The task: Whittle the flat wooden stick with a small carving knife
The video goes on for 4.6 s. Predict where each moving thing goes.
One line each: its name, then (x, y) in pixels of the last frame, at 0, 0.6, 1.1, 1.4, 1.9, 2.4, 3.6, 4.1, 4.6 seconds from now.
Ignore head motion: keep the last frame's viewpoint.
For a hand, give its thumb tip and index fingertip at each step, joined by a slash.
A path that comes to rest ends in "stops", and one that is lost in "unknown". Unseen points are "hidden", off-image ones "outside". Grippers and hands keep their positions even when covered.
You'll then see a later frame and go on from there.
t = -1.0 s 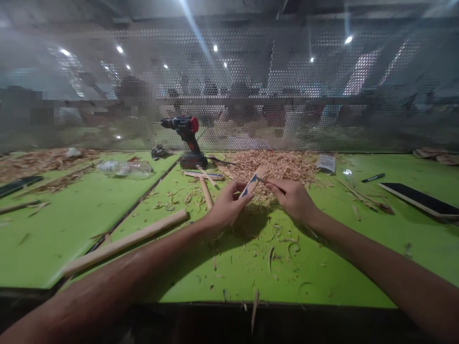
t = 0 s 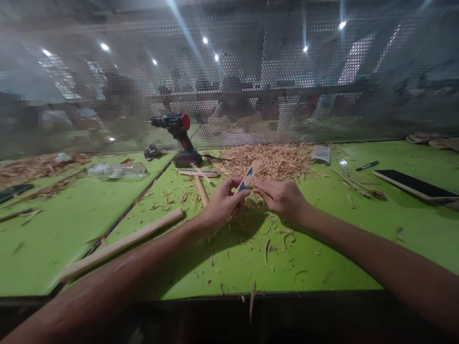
flat wooden stick with blue marks: (245, 182) (247, 183) (245, 180) (246, 183) (247, 183) (247, 183) (246, 184) (254, 186) (246, 184)
small carving knife: (257, 189) (267, 177) (272, 173) (268, 178) (268, 176) (268, 175) (261, 184) (304, 160) (262, 182)
left hand: (255, 189)/(246, 186) (256, 192)/(245, 190) (252, 188)/(243, 185) (255, 189)/(245, 188) (255, 191)/(246, 190) (256, 191)/(247, 191) (255, 189)/(247, 189) (257, 194)/(254, 194) (253, 187)/(246, 188)
right hand: (256, 189)/(249, 188) (266, 176)/(261, 177) (265, 174)/(257, 176) (264, 179)/(257, 176) (266, 177)/(260, 177) (266, 178)/(261, 179) (258, 186)/(250, 183) (294, 156)/(288, 160) (259, 182)/(251, 182)

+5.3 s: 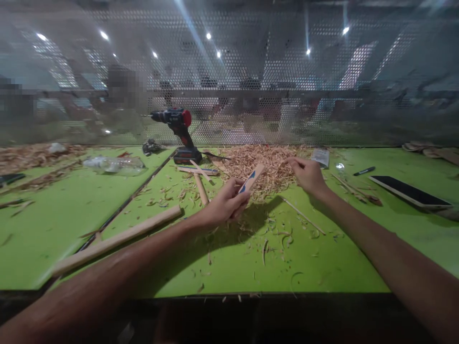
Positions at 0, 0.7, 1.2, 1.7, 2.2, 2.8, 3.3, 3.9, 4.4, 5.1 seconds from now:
flat wooden stick with blue marks: (247, 184) (245, 184) (245, 183) (257, 188) (248, 183) (246, 185) (246, 186) (248, 184) (247, 180) (246, 178)
small carving knife: (295, 161) (261, 184) (260, 183) (296, 164) (277, 171) (270, 175) (270, 175) (276, 168) (267, 174) (256, 182)
left hand: (255, 191)/(246, 189) (255, 188)/(244, 188) (253, 189)/(245, 189) (257, 199)/(252, 196) (254, 190)/(248, 189) (253, 192)/(245, 191) (254, 193)/(245, 191) (252, 194)/(246, 189) (254, 187)/(245, 196) (250, 190)/(245, 197)
right hand: (287, 159)/(280, 163) (258, 186)/(249, 183) (260, 185)/(253, 180) (288, 162)/(281, 165) (270, 172)/(261, 171) (267, 179)/(260, 175) (268, 178)/(262, 177) (270, 170)/(263, 169) unknown

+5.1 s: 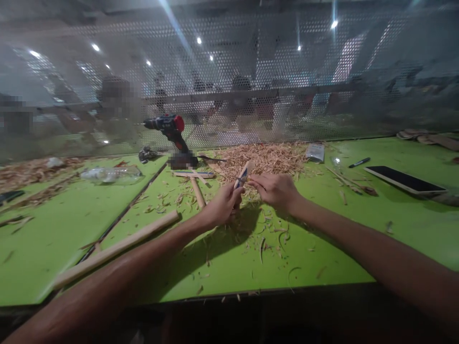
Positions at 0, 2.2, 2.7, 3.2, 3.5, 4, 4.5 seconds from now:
flat wooden stick with blue marks: (241, 179) (244, 183) (243, 181) (244, 183) (244, 181) (244, 183) (243, 188)
small carving knife: (252, 182) (260, 178) (267, 169) (281, 160) (287, 156) (257, 180) (261, 178)
left hand: (246, 190)/(241, 197) (249, 190)/(243, 197) (249, 188)/(242, 197) (252, 197)/(244, 203) (251, 197)/(244, 203) (250, 194)/(241, 199) (249, 200)/(240, 204)
right hand: (254, 178)/(250, 184) (254, 180)/(250, 181) (261, 169)/(254, 169) unknown

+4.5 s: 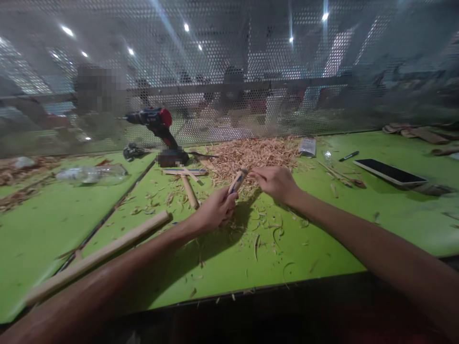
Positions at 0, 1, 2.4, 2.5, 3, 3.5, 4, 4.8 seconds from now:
flat wooden stick with blue marks: (236, 184) (219, 175) (236, 182) (235, 180) (228, 174) (213, 167) (213, 172) (213, 171)
small carving knife: (254, 173) (274, 152) (259, 151) (257, 154) (241, 170) (230, 172) (236, 167) (227, 171)
left hand: (242, 197)/(233, 201) (222, 171)/(221, 173) (237, 185)/(234, 195) (238, 184)/(232, 196) (228, 184)/(230, 179) (227, 170)/(219, 177) (227, 174)/(219, 179) (229, 171)/(219, 181)
right hand: (256, 170)/(252, 176) (262, 154)/(263, 161) (244, 156)/(255, 166) (242, 159)/(248, 162) (236, 171)/(231, 172) (238, 180)/(227, 170) (239, 175)/(233, 171) (239, 177)/(229, 169)

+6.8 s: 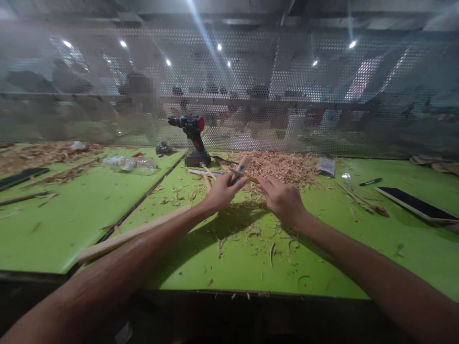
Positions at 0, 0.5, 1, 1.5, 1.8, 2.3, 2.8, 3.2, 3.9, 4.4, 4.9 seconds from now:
left hand: (251, 178)/(237, 185) (251, 177)/(241, 184) (253, 178)/(238, 191) (256, 179)/(236, 191) (258, 179)/(235, 190) (255, 179)/(238, 190) (256, 180)/(238, 191) (254, 179)/(235, 191) (254, 175)/(235, 187) (256, 180)/(240, 192) (256, 183)/(241, 195)

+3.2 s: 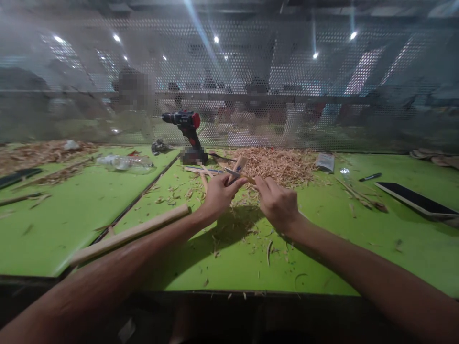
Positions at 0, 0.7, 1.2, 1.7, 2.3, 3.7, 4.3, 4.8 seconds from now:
flat wooden stick with blue marks: (233, 174) (227, 172) (234, 177) (237, 177) (235, 177) (238, 178) stops
small carving knife: (246, 178) (245, 172) (248, 178) (249, 180) (250, 181) (249, 182) (253, 186) (254, 184)
left hand: (250, 177)/(232, 189) (250, 173)/(232, 185) (253, 178)/(236, 190) (253, 181)/(237, 193) (256, 180)/(238, 192) (252, 181)/(238, 192) (254, 185)/(241, 194) (250, 192)/(242, 190)
right hand: (261, 184)/(253, 177) (255, 182)/(252, 174) (257, 182)/(256, 179) (256, 184)/(255, 182) (257, 186)/(256, 182) (255, 187)/(256, 188) (259, 189)/(260, 196) (261, 190)/(260, 195)

